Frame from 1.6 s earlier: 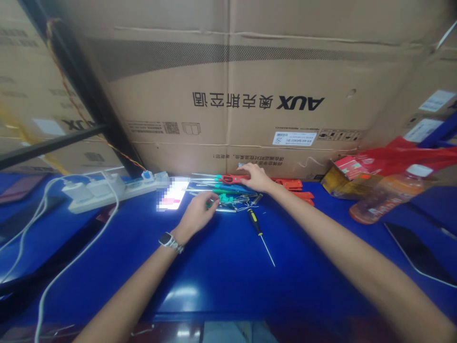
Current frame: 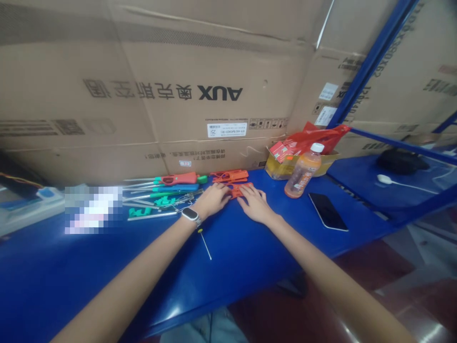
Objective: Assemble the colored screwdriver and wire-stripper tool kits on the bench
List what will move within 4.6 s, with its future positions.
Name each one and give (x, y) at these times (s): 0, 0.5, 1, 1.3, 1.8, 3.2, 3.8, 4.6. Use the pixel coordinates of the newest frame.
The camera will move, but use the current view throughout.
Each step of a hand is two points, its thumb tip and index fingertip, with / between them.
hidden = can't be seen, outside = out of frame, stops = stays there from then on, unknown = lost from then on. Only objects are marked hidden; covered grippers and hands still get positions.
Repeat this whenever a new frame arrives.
red plastic handle shell: (236, 193) (227, 200) (187, 221) (159, 233) stops
left hand: (230, 196)/(231, 193) (226, 203)/(226, 198) (177, 232)/(184, 220) (156, 242)/(160, 231) (150, 212)/(160, 210) (156, 207)/(158, 209) (162, 207)/(153, 215) (155, 205)/(146, 213)
right hand: (239, 198)/(238, 188) (229, 203)/(231, 202) (178, 228)/(181, 219) (163, 238)/(161, 235) (176, 205)/(176, 209) (163, 209)/(159, 206) (168, 219)/(167, 210) (184, 208)/(179, 210)

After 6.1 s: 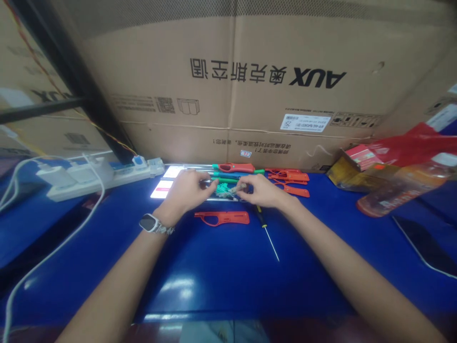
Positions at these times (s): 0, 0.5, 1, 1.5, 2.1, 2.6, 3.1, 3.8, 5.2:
clear fuel tank with hose: hidden hidden hidden hidden hidden (242, 209) (227, 230) (229, 239) (233, 231)
silver metal tube: (221, 200) (221, 200) (221, 200) (221, 200) (221, 200) hidden hidden (188, 196) (213, 200)
left hand: (218, 181)/(208, 190) (219, 183)/(209, 193) (214, 186)/(207, 196) (215, 176)/(217, 179) (218, 169)/(222, 167) (219, 190)/(219, 184) (214, 205)/(227, 182) (220, 207)/(234, 186) (227, 201)/(232, 198)
right hand: (238, 192)/(238, 194) (239, 196)/(229, 191) (233, 181)/(229, 180) (235, 199)/(226, 182) (219, 194)/(220, 194) (237, 214)/(238, 214) (230, 199)/(229, 185) (223, 205)/(223, 206) (231, 201)/(235, 206)

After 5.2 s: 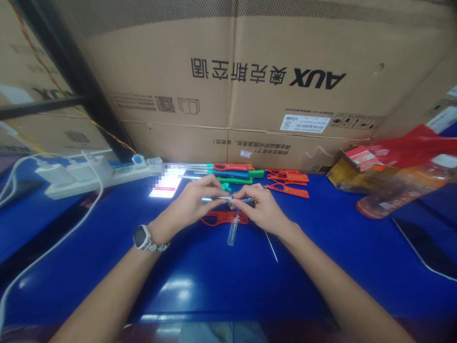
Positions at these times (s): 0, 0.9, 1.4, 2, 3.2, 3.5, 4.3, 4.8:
clear fuel tank with hose: (233, 232) (232, 232) (231, 231) (232, 236) (230, 246) (228, 246) (228, 239) (226, 235)
silver metal tube: (213, 199) (221, 200) (214, 199) (219, 202) (219, 207) (188, 198) (179, 198) hidden
left hand: (227, 201)/(232, 198) (230, 201)/(232, 200) (227, 202)/(231, 199) (223, 202)/(221, 205) (226, 209)/(224, 215) (221, 213)/(224, 212) (225, 200)/(226, 195) (217, 196)/(220, 191)
right hand: (231, 201)/(235, 207) (232, 194)/(239, 206) (234, 205)/(231, 199) (235, 209)/(234, 210) (228, 214)/(235, 220) (230, 208)/(235, 216) (232, 207)/(233, 194) (232, 212)/(251, 225)

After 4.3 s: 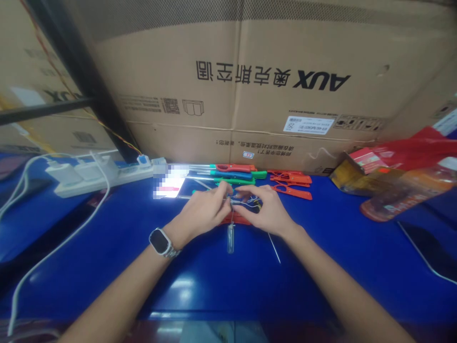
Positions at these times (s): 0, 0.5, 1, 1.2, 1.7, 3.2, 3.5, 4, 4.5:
clear fuel tank with hose: (231, 238) (229, 235) (238, 222) (239, 219) (235, 222) (236, 223) (236, 223) (238, 227) (235, 221)
small black igniter with wires: (253, 201) hidden hidden hidden (241, 200) (250, 193) (250, 190) (250, 194) (249, 195)
left hand: (228, 200)/(229, 195) (220, 196)/(223, 191) (216, 198)/(218, 197) (215, 199)/(217, 198) (207, 200)/(210, 200) (217, 193)/(217, 196) (218, 193)/(218, 196) (220, 198)/(219, 200) (222, 189)/(220, 195)
right hand: (235, 207)/(236, 194) (235, 212)/(254, 225) (230, 222)/(236, 217) (233, 218)/(234, 214) (238, 204)/(237, 205) (249, 196)/(250, 194) (247, 189)/(249, 188) (262, 188)/(250, 182) (258, 197)/(253, 195)

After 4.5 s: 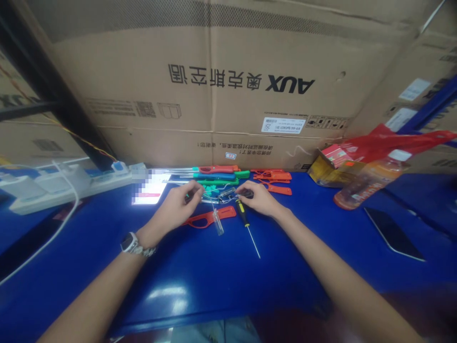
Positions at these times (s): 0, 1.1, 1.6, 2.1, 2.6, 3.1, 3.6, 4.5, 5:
clear fuel tank with hose: (218, 223) (243, 227) (243, 227) (243, 227) (243, 227) (243, 227) (239, 224) (226, 208) hidden
silver metal tube: hidden hidden hidden hidden hidden hidden (204, 212) (205, 206) (143, 227)
thin white wire: hidden hidden (248, 172) (247, 172) (248, 175) (225, 200) (225, 221) (215, 215) (220, 226)
left hand: (203, 192)/(201, 198) (234, 181)/(238, 180) (241, 169)/(238, 170) (242, 181)/(237, 176) (233, 169)/(232, 172) (208, 213)/(209, 211) (204, 214)/(203, 215) (209, 223)/(201, 216) (212, 213)/(210, 204)
right hand: (241, 197)/(236, 195) (256, 173)/(249, 169) (253, 178)/(251, 174) (254, 175)/(253, 173) (260, 183)/(260, 181) (233, 210)/(234, 207) (232, 227)/(235, 225) (225, 212)/(213, 212) (227, 214)/(213, 214)

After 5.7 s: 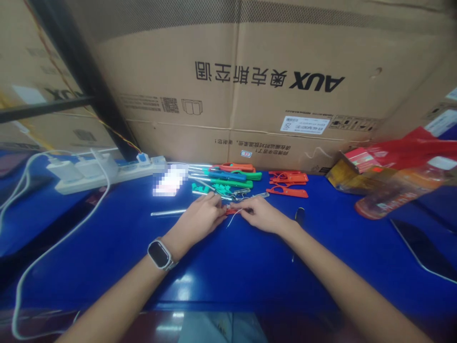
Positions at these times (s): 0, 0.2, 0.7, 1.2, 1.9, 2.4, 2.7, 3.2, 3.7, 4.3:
left hand: (228, 213)/(225, 217) (223, 217)/(227, 208) (228, 200)/(225, 205) (219, 197)/(216, 202) (225, 213)/(224, 212) (221, 211)/(221, 212) (222, 212)/(221, 214) (209, 198)/(207, 200) (203, 198)/(200, 201) (218, 199)/(217, 200)
right hand: (241, 212)/(226, 209) (240, 212)/(228, 208) (230, 211)/(222, 195) (233, 211)/(233, 209) (231, 212)/(227, 213) (238, 212)/(226, 209) (237, 217)/(224, 210) (242, 198)/(237, 198) (218, 194)/(215, 196) (234, 192)/(237, 193)

